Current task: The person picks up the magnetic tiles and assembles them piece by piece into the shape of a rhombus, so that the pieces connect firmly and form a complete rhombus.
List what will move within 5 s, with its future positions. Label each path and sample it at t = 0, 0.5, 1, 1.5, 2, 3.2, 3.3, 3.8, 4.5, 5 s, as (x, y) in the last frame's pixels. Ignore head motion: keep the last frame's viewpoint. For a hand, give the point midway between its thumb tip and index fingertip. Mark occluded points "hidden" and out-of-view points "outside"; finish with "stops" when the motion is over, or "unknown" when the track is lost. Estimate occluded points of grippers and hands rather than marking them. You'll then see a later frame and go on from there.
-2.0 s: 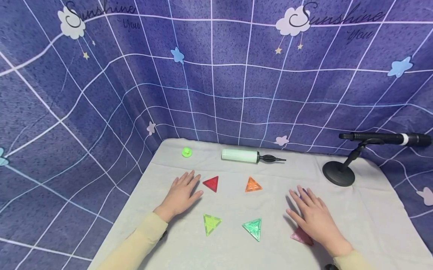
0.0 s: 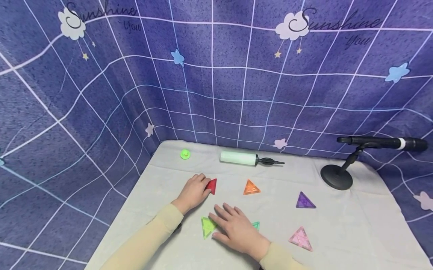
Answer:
red triangular magnetic tile: (212, 185) (212, 185) (211, 185) (209, 186) (207, 189) (204, 191) (205, 192) (206, 193) (209, 194) (210, 194)
lime green triangular magnetic tile: (208, 226) (208, 226) (205, 227) (205, 225) (207, 222) (213, 205) (214, 203) (215, 199) stops
left hand: (206, 185) (205, 186) (205, 186) (201, 187) (199, 191) (195, 198) (195, 198) (198, 201) (201, 202) (202, 203)
right hand: (207, 224) (200, 228) (199, 229) (199, 230) (201, 228) (207, 206) (208, 203) (209, 198) stops

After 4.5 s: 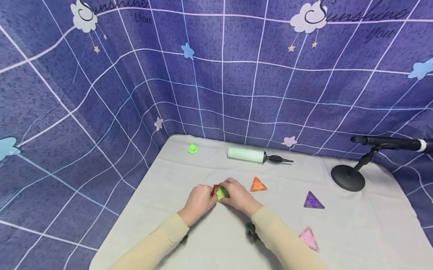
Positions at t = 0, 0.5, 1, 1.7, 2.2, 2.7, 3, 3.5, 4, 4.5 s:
right hand: (214, 193) (214, 193) (215, 193) (215, 193) (218, 191) (240, 182) (250, 183) (255, 184) (256, 185) (259, 192)

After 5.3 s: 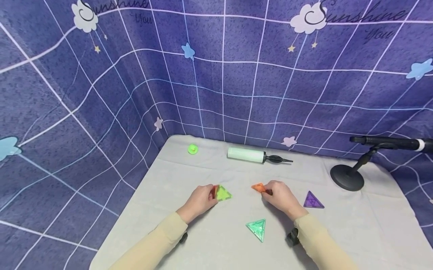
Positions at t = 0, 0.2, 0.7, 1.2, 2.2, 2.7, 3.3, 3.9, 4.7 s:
orange triangular magnetic tile: (259, 187) (258, 188) (245, 187) (233, 188) (227, 188) stops
right hand: (258, 193) (257, 194) (244, 194) (231, 193) (226, 193) stops

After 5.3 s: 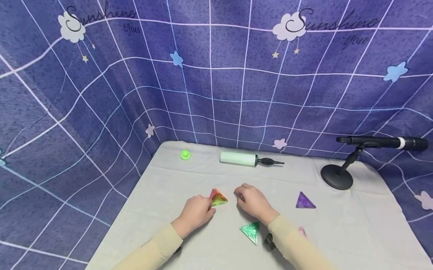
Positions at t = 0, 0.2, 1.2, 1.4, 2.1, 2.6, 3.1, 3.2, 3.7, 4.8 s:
left hand: (206, 211) (214, 214) (242, 232) (242, 232) (242, 231) (241, 230) (240, 230) (241, 230) (239, 234) (237, 233)
right hand: (232, 195) (240, 194) (275, 194) (279, 194) (290, 199) (292, 201) (293, 200) (293, 200) (295, 199) (288, 199)

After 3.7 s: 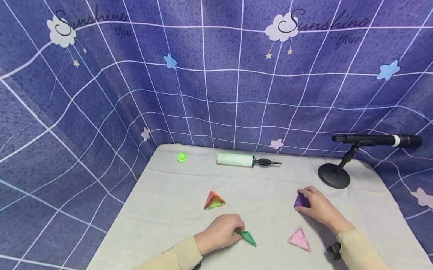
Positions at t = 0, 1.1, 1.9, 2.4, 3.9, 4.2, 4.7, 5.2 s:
teal green triangular magnetic tile: (248, 237) (248, 233) (248, 218) (249, 213) (252, 203) stops
purple triangular magnetic tile: (301, 200) (294, 201) (281, 204) (271, 206) (259, 207) stops
left hand: (237, 236) (235, 235) (236, 224) (238, 219) (243, 211) stops
right hand: (293, 199) (286, 200) (272, 203) (263, 204) (250, 207) stops

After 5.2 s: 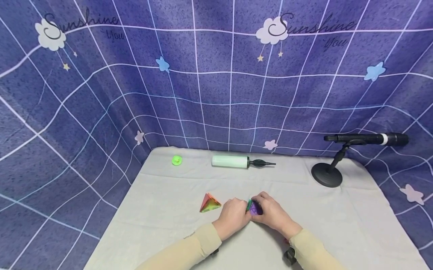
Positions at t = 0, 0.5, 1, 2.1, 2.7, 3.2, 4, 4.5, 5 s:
pink triangular magnetic tile: (286, 241) (286, 241) (286, 241) (286, 241) (286, 241) (294, 237) (291, 235) (285, 230) (283, 227)
right hand: (246, 208) (247, 208) (248, 209) (267, 216) (279, 231) (287, 236) (288, 234) (282, 231) (281, 230)

